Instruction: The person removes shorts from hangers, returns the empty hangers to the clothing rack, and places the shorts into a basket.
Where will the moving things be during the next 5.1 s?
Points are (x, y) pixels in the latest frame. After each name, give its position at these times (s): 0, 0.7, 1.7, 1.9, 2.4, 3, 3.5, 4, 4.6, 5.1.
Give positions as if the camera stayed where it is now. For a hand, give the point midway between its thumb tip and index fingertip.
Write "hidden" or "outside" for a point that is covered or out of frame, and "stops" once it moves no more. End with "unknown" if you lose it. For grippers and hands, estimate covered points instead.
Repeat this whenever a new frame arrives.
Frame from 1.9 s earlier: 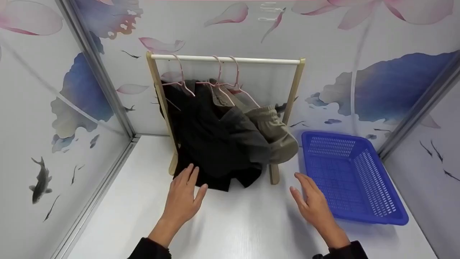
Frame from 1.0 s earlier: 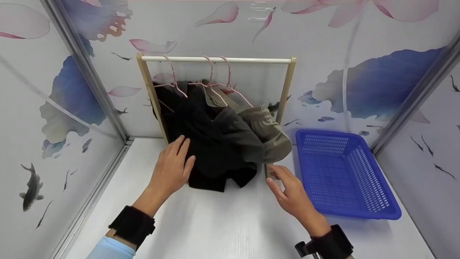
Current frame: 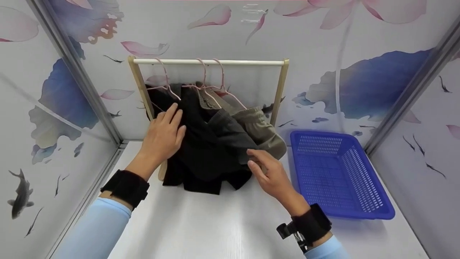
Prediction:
black shorts: (198, 147) (198, 147) (198, 147) (195, 146) (195, 146) (195, 147) (196, 147) (199, 150) (200, 161) (205, 167)
pink hanger: (169, 90) (169, 90) (168, 90) (168, 90) (169, 90) (168, 87) (168, 85) (171, 87) (174, 102) (184, 116)
left hand: (188, 119) (191, 110) (191, 109) (191, 108) (191, 108) (189, 104) (191, 103) (195, 107) (200, 124) (209, 137)
right hand: (252, 158) (237, 146) (221, 142) (219, 144) (221, 144) (234, 138) (248, 141) (257, 149) (264, 162) (267, 171)

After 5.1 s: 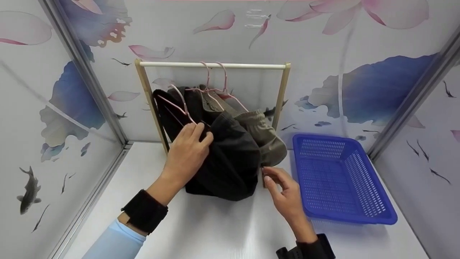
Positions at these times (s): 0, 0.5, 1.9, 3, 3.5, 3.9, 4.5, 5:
black shorts: (206, 167) (214, 172) (231, 195) (242, 209) (244, 209) (242, 208) (236, 208) (240, 210)
pink hanger: (187, 117) (196, 132) (223, 165) (233, 182) (234, 181) (236, 185) (238, 191) (246, 194)
left hand: (211, 138) (221, 152) (210, 168) (192, 185) (196, 178) (195, 178) (198, 181) (204, 183)
right hand: (268, 173) (260, 183) (287, 193) (306, 203) (306, 201) (302, 200) (283, 201) (284, 203)

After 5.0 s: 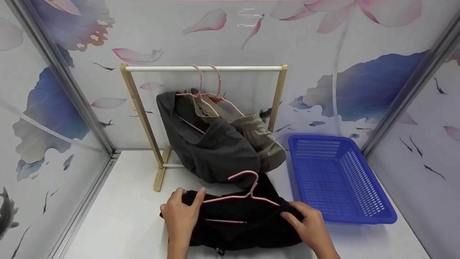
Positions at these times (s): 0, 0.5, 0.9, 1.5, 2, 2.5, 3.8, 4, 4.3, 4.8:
pink hanger: (247, 202) (251, 201) (254, 196) (253, 197) (252, 197) (259, 197) (259, 194) stops
left hand: (201, 194) (204, 193) (206, 188) (199, 193) (197, 198) (198, 193) (181, 189) stops
right hand: (286, 209) (291, 208) (295, 203) (294, 205) (292, 205) (286, 201) (289, 202) stops

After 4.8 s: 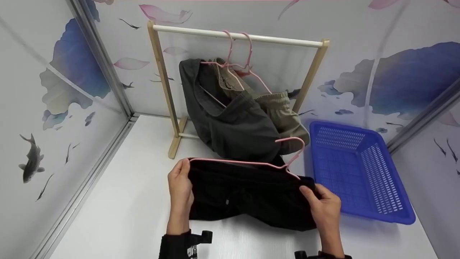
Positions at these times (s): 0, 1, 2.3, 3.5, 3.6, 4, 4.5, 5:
black shorts: (248, 194) (249, 197) (249, 202) (252, 201) stops
pink hanger: (277, 174) (273, 177) (274, 172) (263, 168) (260, 169) (254, 178) (252, 180) (243, 178)
left hand: (195, 163) (200, 172) (209, 175) (227, 161) (233, 161) (247, 166) (246, 173) (236, 171)
right hand: (305, 187) (303, 188) (299, 187) (290, 183) (288, 184) (283, 188) (283, 188) (287, 187)

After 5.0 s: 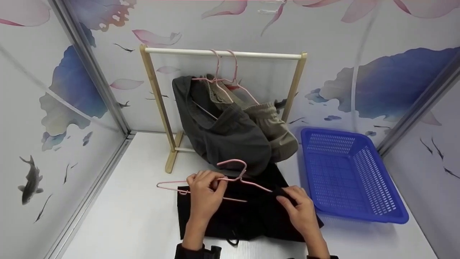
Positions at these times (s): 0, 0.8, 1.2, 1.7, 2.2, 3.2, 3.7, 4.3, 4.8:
pink hanger: (236, 186) (219, 184) (214, 183) (207, 182) (204, 179) (211, 181) (218, 182) (226, 185) (228, 185)
left hand: (229, 180) (213, 174) (206, 173) (200, 173) (195, 171) (201, 172) (210, 172) (219, 174) (223, 175)
right hand: (281, 193) (288, 194) (290, 195) (292, 195) (293, 194) (299, 192) (300, 188) (290, 201) (295, 203)

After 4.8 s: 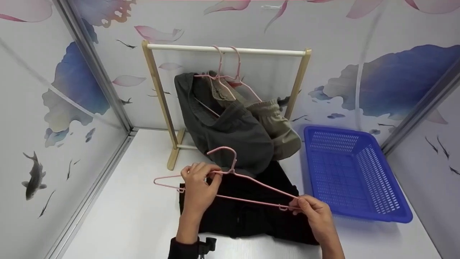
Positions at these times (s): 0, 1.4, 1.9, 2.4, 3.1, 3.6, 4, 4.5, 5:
pink hanger: (230, 183) (241, 164) (242, 153) (241, 138) (234, 122) (229, 109) (221, 99) (215, 91) (207, 89)
left hand: (225, 172) (213, 162) (206, 161) (205, 158) (205, 153) (206, 150) (206, 152) (207, 154) (207, 155)
right hand: (298, 201) (308, 195) (309, 190) (308, 183) (299, 170) (289, 159) (280, 148) (270, 137) (257, 132)

